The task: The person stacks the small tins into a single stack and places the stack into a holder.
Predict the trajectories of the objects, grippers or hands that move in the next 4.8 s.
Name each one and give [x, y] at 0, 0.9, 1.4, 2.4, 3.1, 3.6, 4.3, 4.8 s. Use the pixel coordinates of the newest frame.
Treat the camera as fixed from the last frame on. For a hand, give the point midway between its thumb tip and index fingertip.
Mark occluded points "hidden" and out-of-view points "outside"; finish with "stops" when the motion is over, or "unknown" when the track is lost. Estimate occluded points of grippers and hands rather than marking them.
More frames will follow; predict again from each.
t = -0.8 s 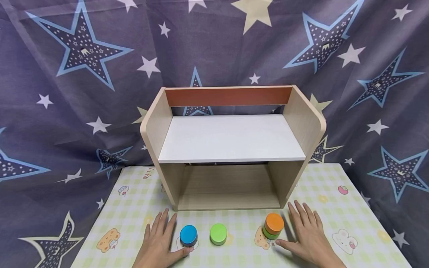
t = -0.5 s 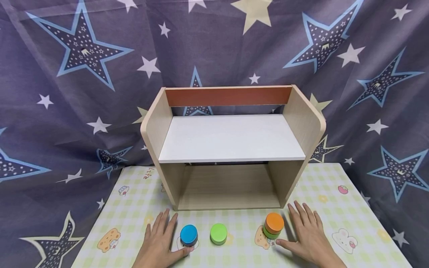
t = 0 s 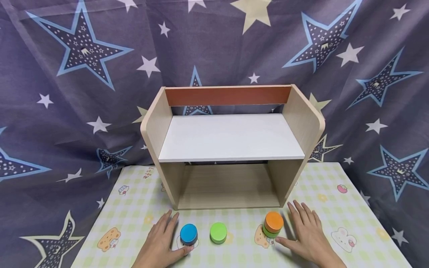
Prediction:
blue round tin: [188, 234] [188, 234] [188, 234] [188, 234] [189, 233] [193, 230] [202, 228] [207, 226]
left hand: [181, 227] [184, 227] [187, 229] [187, 231] [186, 228] [189, 225] [199, 222] [204, 220]

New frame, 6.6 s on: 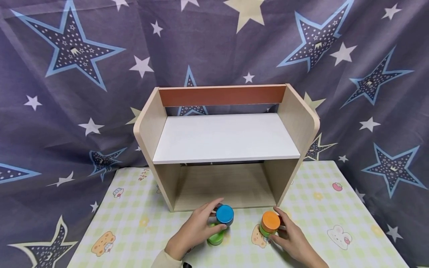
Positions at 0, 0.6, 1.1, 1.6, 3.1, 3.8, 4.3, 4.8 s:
blue round tin: [225, 215] [234, 212] [241, 211] [248, 211] [272, 216] stops
left hand: [220, 210] [230, 208] [237, 207] [244, 206] [268, 211] [270, 213] [269, 212] [258, 208]

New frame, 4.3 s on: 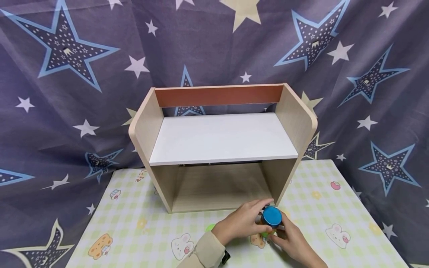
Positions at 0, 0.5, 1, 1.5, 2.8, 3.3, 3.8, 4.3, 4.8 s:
green round tin: [210, 227] [210, 227] [210, 227] [210, 227] [210, 238] [209, 238] [209, 235] [211, 232] [214, 226]
left hand: [268, 213] [256, 209] [234, 208] [215, 215] [210, 229] [209, 229] [210, 225] [211, 221] [214, 215]

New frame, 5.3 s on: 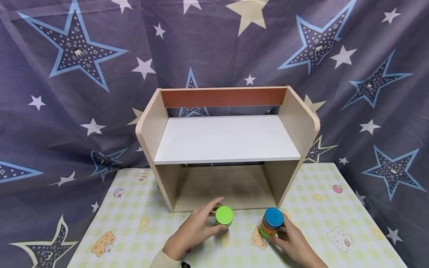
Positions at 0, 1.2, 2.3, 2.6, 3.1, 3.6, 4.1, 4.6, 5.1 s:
green round tin: [224, 217] [240, 205] [257, 204] [263, 207] [272, 210] [275, 212] stops
left hand: [220, 211] [235, 200] [253, 199] [259, 201] [268, 204] [272, 206] [273, 207] [273, 207] [267, 207]

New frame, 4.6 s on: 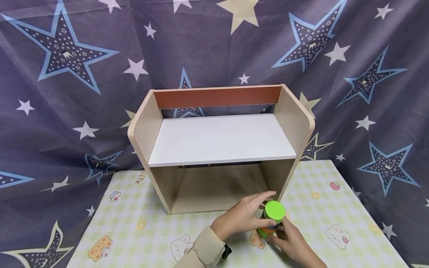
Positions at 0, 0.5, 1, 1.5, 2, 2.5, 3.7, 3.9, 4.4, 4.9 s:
left hand: [270, 207] [263, 206] [254, 213] [253, 217] [253, 219] [257, 220] [260, 220] [260, 220] [259, 220] [254, 219]

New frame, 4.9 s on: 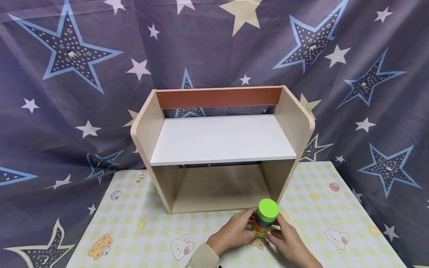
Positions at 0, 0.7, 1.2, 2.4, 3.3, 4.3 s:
blue round tin: [265, 220] [254, 221] [246, 222] [235, 223] [229, 221] [226, 208]
green round tin: [267, 210] [256, 209] [248, 209] [236, 211] [229, 206] [226, 193]
orange round tin: [263, 227] [253, 227] [245, 229] [234, 229] [228, 227] [226, 215]
green round tin: [261, 234] [252, 234] [245, 235] [234, 236] [228, 234] [226, 223]
left hand: [255, 219] [246, 219] [238, 219] [227, 222] [222, 218] [218, 207]
right hand: [259, 223] [249, 221] [242, 221] [230, 223] [226, 219] [224, 209]

